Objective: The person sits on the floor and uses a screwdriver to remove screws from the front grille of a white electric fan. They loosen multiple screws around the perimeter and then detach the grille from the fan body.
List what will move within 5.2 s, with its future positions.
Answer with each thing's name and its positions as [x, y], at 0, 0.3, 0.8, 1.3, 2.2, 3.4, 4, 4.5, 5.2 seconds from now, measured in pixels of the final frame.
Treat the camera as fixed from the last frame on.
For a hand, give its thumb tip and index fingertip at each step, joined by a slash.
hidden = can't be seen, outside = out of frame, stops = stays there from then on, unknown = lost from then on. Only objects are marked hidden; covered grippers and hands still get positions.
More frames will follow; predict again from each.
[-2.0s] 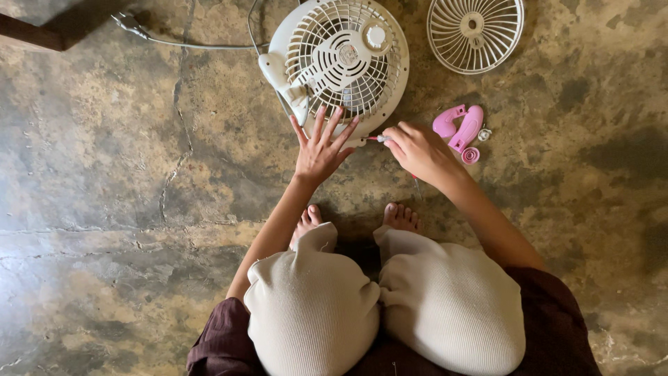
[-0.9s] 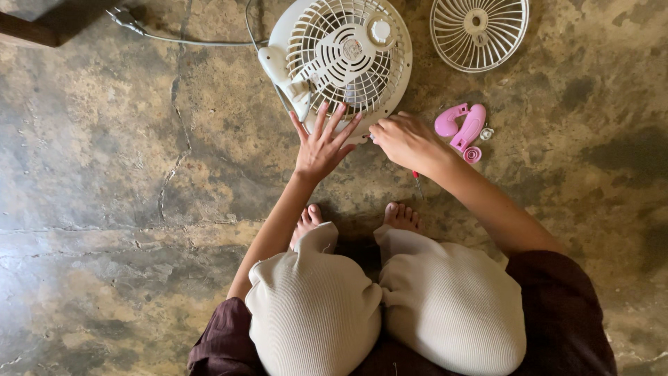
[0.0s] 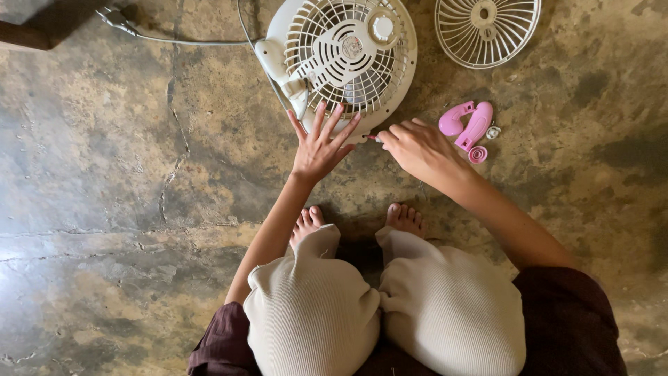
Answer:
clear screwdriver with red shaft: [383, 139] [383, 139] [383, 135] [381, 133] [383, 134] [393, 135] [389, 133] [386, 134] [399, 136]
right hand: [390, 147]/[388, 138] [384, 143]/[400, 145] [384, 133]/[403, 148] [376, 138]/[391, 145] [390, 135]/[392, 134] [389, 129]/[403, 141] [386, 131]/[401, 138] [381, 135]/[390, 133] [397, 131]/[392, 127]

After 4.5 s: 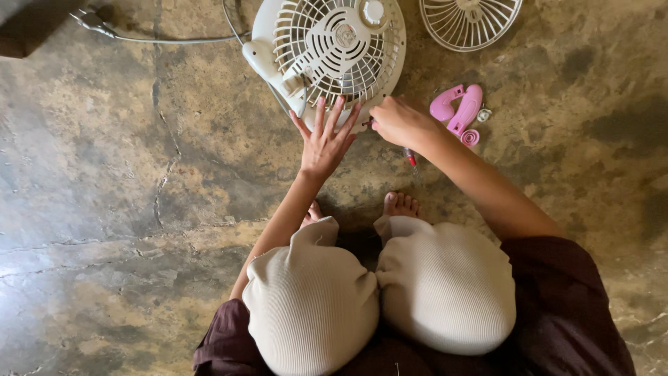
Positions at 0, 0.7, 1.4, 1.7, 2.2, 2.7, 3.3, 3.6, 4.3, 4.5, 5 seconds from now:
clear screwdriver with red shaft: [376, 123] [389, 124] [403, 125] [404, 128] [392, 126] [374, 123] hidden hidden hidden hidden [374, 123]
left hand: [354, 134]/[358, 108] [354, 134]/[358, 107] [355, 136]/[354, 108] [356, 136]/[356, 108] [356, 135]/[357, 108] [356, 135]/[359, 109] [367, 145]/[357, 128] [356, 130]/[365, 119] [362, 132]/[359, 125] [367, 130]/[357, 122] [356, 132]/[351, 116]
right hand: [370, 124]/[379, 122] [386, 119]/[381, 116] [408, 131]/[406, 119] [404, 134]/[404, 123] [395, 133]/[392, 123] [388, 127]/[379, 119] [388, 123]/[371, 111] [382, 123]/[371, 110] [368, 130]/[376, 123] [377, 125]/[370, 117] [374, 128]/[375, 116]

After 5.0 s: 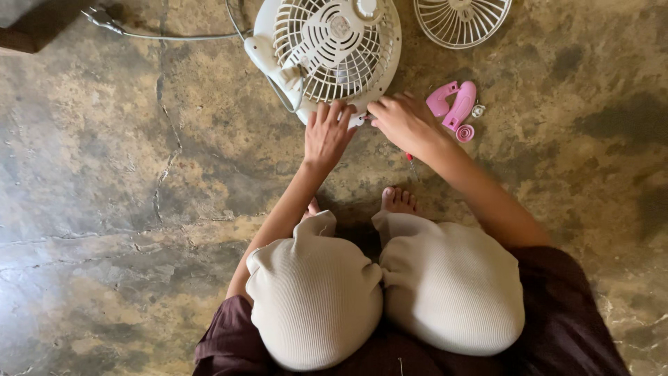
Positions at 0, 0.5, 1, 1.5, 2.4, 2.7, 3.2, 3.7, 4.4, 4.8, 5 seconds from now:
white electric fan: [327, 47] [328, 42] [329, 43] [327, 44] [326, 49] [323, 51] [328, 44] [319, 51] [315, 50] stops
clear screwdriver with red shaft: [374, 117] [395, 113] [384, 111] [377, 114] hidden hidden [364, 121] [442, 63] [390, 108] [363, 113] [363, 114]
left hand: [355, 127]/[351, 110] [351, 124]/[346, 113] [352, 123]/[347, 113] [352, 124]/[348, 115] [355, 124]/[359, 116] [363, 125]/[357, 120] [360, 124]/[355, 110] [373, 90]/[368, 29] [313, 107]/[326, 90] [305, 98]/[336, 88] [303, 98]/[337, 91]
right hand: [373, 122]/[375, 111] [390, 115]/[397, 108] [381, 115]/[388, 108] [378, 123]/[387, 120] [366, 120]/[375, 117] [372, 120]/[359, 112] [353, 128]/[361, 116] [454, 38]/[447, 42] [390, 105]/[391, 96] [363, 117]/[364, 104] [364, 122]/[366, 109]

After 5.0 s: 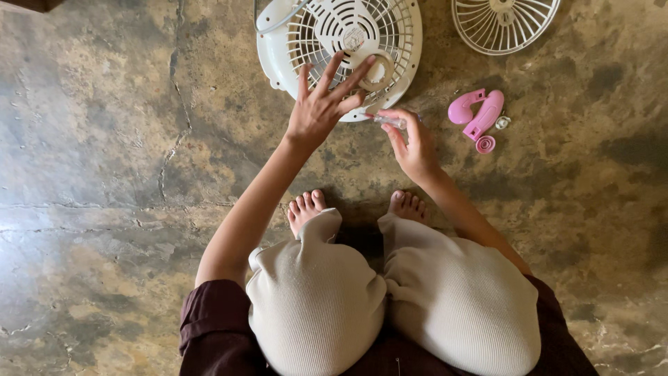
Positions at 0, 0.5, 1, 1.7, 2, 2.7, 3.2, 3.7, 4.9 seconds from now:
clear screwdriver with red shaft: [386, 119] [383, 120] [379, 123] [377, 126] [372, 122] hidden hidden hidden hidden
left hand: [323, 93]/[361, 90] [329, 93]/[369, 88] [337, 97]/[375, 87] [360, 119]/[361, 99] [372, 130]/[368, 114] [370, 134]/[372, 119] [372, 130]/[364, 126] [366, 125]/[358, 119] [369, 123]/[360, 116]
right hand: [386, 127]/[390, 114] [380, 126]/[381, 113] [378, 129]/[378, 114] [375, 131]/[381, 121] [376, 132]/[383, 124] [372, 130]/[382, 123] [383, 129]/[369, 121] [379, 126]/[378, 134] [386, 124]/[365, 117]

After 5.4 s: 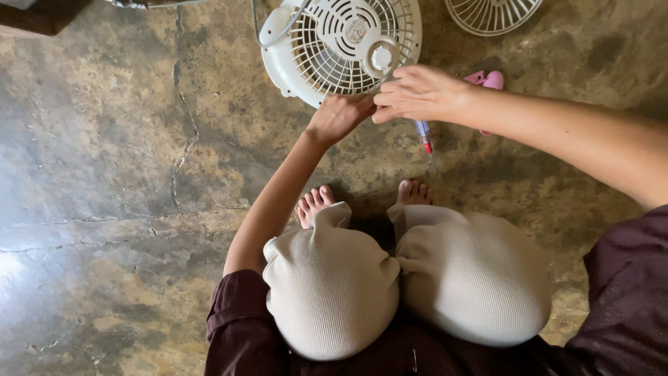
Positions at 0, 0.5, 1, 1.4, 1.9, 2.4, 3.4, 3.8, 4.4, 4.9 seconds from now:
white electric fan: [341, 35] [342, 33] [340, 33] [341, 34] [345, 27] [337, 23] stops
left hand: [371, 112]/[372, 100] [378, 109]/[370, 99] [371, 112]/[362, 111] [374, 112]/[366, 102] [366, 106]/[360, 108] [375, 104]/[365, 95] [374, 101]/[362, 94] [356, 98]/[355, 99] [371, 106]/[357, 93] [367, 99]/[357, 91]
right hand: [395, 96]/[373, 108] [387, 107]/[381, 99] [389, 107]/[385, 113] [373, 112]/[379, 93] [390, 101]/[376, 103] [372, 107]/[390, 88] [382, 94]/[379, 83] [383, 100]/[372, 105] [375, 91]/[377, 89] [370, 102]/[371, 81]

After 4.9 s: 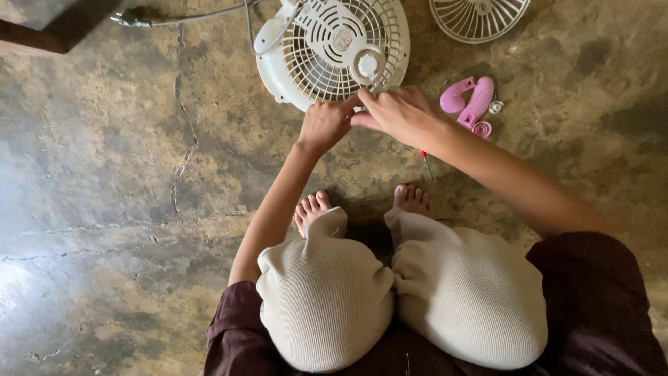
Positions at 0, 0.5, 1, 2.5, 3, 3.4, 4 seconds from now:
clear screwdriver with red shaft: hidden [366, 110] [362, 105] [369, 111] [379, 102] [397, 138] [386, 145]
left hand: [362, 115]/[352, 107] [365, 116]/[356, 108] [366, 111]/[353, 103] [351, 105]/[343, 66] [357, 111]/[362, 57] [359, 112]/[359, 62] [280, 78]/[293, 91]
right hand: [364, 119]/[365, 98] [366, 121]/[367, 103] [365, 120]/[367, 98] [377, 129]/[366, 122] [390, 105]/[390, 99] [404, 138]/[407, 134] [393, 153]/[394, 133]

